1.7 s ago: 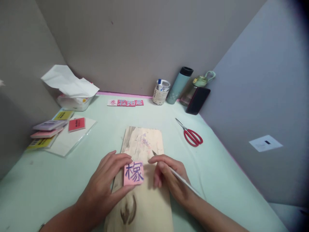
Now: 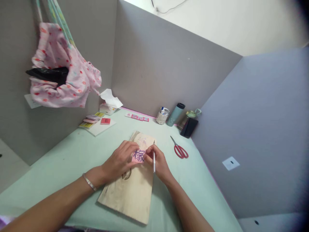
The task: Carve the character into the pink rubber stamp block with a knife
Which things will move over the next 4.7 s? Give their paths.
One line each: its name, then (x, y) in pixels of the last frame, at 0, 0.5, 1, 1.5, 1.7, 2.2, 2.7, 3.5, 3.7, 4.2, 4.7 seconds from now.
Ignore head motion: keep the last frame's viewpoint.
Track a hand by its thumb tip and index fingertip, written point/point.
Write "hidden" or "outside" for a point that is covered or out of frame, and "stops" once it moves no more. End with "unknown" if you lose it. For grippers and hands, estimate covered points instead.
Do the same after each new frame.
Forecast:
left hand: (139, 160)/(142, 152) (138, 163)/(141, 152) (138, 163)/(140, 152) (138, 162)/(140, 151) (137, 161)/(140, 151) (136, 156)/(137, 144) (138, 156)/(138, 147) stops

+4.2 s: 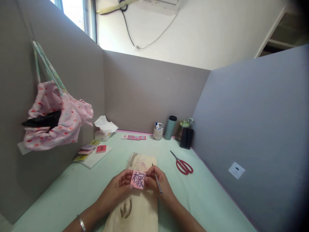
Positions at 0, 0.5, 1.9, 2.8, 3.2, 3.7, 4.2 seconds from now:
silver craft knife: (157, 180) (155, 182) (150, 180) (150, 183) (147, 186) stops
left hand: (136, 186)/(137, 175) (137, 186)/(137, 175) (136, 183)/(138, 176) (133, 180)/(136, 181) (136, 182)/(139, 187) (134, 185)/(138, 188) (133, 185)/(136, 189)
right hand: (142, 178)/(149, 177) (140, 180)/(148, 178) (142, 186)/(146, 178) (138, 182)/(142, 178) (137, 184)/(142, 180) stops

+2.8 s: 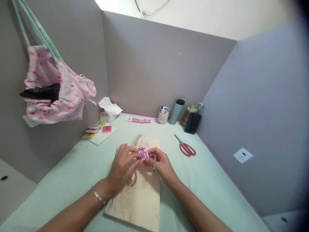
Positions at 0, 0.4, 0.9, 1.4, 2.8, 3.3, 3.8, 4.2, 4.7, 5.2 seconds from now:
pink rubber stamp block with purple character: (143, 153) (143, 155) (143, 156) (142, 156) (144, 151) (143, 152) (142, 153) (142, 153) (143, 153) (151, 146)
silver craft knife: (155, 160) (152, 163) (150, 163) (150, 163) (157, 158) (153, 161) (150, 164) (151, 161) (155, 158) (165, 152)
left hand: (138, 157)/(142, 158) (141, 159)/(144, 163) (139, 161)/(143, 164) (138, 161)/(141, 165) (139, 157)/(141, 159) (140, 156)/(142, 158) (140, 158)/(142, 161) (141, 158)/(142, 162) (140, 159)/(142, 162) (133, 153)/(135, 154)
right hand: (144, 159)/(147, 155) (142, 160)/(147, 158) (141, 161)/(146, 159) (141, 162)/(146, 159) (148, 153)/(151, 151) (144, 156)/(149, 154) (143, 158)/(147, 157) (142, 158)/(147, 157) (146, 154)/(149, 154) (155, 147)/(158, 148)

